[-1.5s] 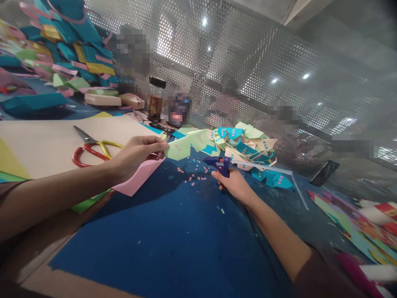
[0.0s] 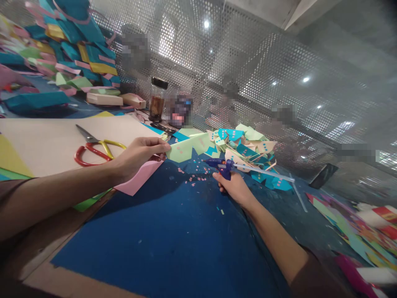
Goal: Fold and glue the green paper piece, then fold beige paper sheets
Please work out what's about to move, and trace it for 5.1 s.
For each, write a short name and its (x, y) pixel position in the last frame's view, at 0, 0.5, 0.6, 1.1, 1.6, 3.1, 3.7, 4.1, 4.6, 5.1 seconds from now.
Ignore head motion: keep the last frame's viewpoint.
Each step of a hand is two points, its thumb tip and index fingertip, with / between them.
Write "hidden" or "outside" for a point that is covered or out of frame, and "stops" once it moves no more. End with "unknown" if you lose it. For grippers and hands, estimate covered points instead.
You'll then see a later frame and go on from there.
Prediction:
light green paper glasses: (190, 147) (191, 148) (191, 147) (191, 148) (191, 148) (198, 163) stops
blue hot glue gun: (222, 167) (234, 178) (236, 179) (229, 180) (229, 180) (222, 188) (226, 187) (222, 190) stops
left hand: (173, 149)/(169, 154) (174, 150)/(170, 155) (173, 150)/(170, 154) (175, 150)/(170, 154) (175, 152)/(170, 155) (180, 161)/(175, 165) stops
right hand: (213, 174)/(218, 181) (221, 187)/(224, 194) (222, 188)/(224, 195) (218, 187)/(221, 195) (218, 191)/(219, 195) (210, 197)/(212, 203) (211, 196)/(213, 204) (209, 200)/(213, 207) stops

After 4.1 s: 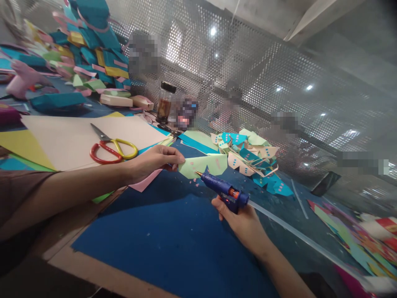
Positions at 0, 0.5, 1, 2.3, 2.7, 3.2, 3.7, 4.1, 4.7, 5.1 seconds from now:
light green paper glasses: (203, 163) (204, 164) (204, 163) (203, 162) (203, 166) (205, 169) stops
blue hot glue gun: (226, 191) (225, 191) (226, 191) (228, 190) (259, 180) (285, 195) (291, 202) (289, 200) (287, 201) (294, 202)
left hand: (187, 161)/(182, 165) (189, 162)/(183, 166) (188, 160)/(182, 165) (186, 160)/(182, 164) (187, 163)/(183, 166) (189, 163)/(184, 167) (190, 167)/(187, 170) (191, 167)/(188, 171) (189, 166)/(185, 168) (189, 165)/(185, 168)
right hand: (213, 200)/(217, 207) (213, 198)/(216, 206) (214, 199)/(216, 205) (216, 198)/(217, 204) (244, 189)/(240, 191) (274, 201)/(272, 200) (281, 205)/(278, 208) (277, 202)/(274, 212) (274, 210)/(271, 203) (282, 209)/(278, 204)

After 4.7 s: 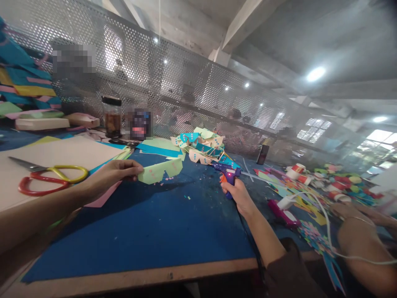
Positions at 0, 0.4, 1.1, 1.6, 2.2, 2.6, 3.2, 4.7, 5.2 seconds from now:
light green paper glasses: (161, 169) (162, 169) (162, 168) (162, 170) (162, 169) (162, 169) (163, 169) (166, 181) (165, 183)
blue hot glue gun: (228, 173) (232, 172) (234, 179) (235, 180) (237, 181) (234, 182) (229, 183) stops
right hand: (221, 182)/(220, 179) (226, 180)/(225, 178) (229, 181)/(228, 182) (228, 182)/(230, 189) (231, 185)/(231, 188) unknown

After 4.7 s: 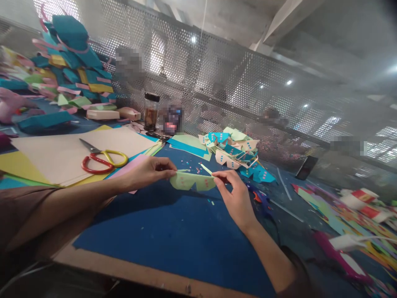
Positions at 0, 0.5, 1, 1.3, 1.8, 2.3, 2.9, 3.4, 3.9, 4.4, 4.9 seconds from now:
light green paper glasses: (193, 180) (191, 183) (191, 183) (191, 183) (190, 179) (190, 173) (198, 165) (192, 172) (193, 175) (196, 176) (196, 184)
left hand: (175, 173)/(175, 175) (176, 174)/(177, 173) (177, 173)/(178, 173) (176, 170)/(178, 170) (175, 166)/(177, 166) (177, 157)/(181, 153) (191, 179)/(201, 172) (189, 177)/(198, 170) (188, 175)/(193, 173) (189, 175)/(195, 170) (193, 181)/(200, 177)
right hand: (218, 178)/(212, 176) (216, 182)/(212, 181) (216, 181)/(210, 180) (216, 184)/(209, 185) (214, 186)/(210, 185) (210, 186)/(209, 187) (214, 185)/(214, 185) (209, 189)/(208, 189) (206, 190)/(205, 190) (206, 191)/(205, 192) (202, 191)/(203, 193)

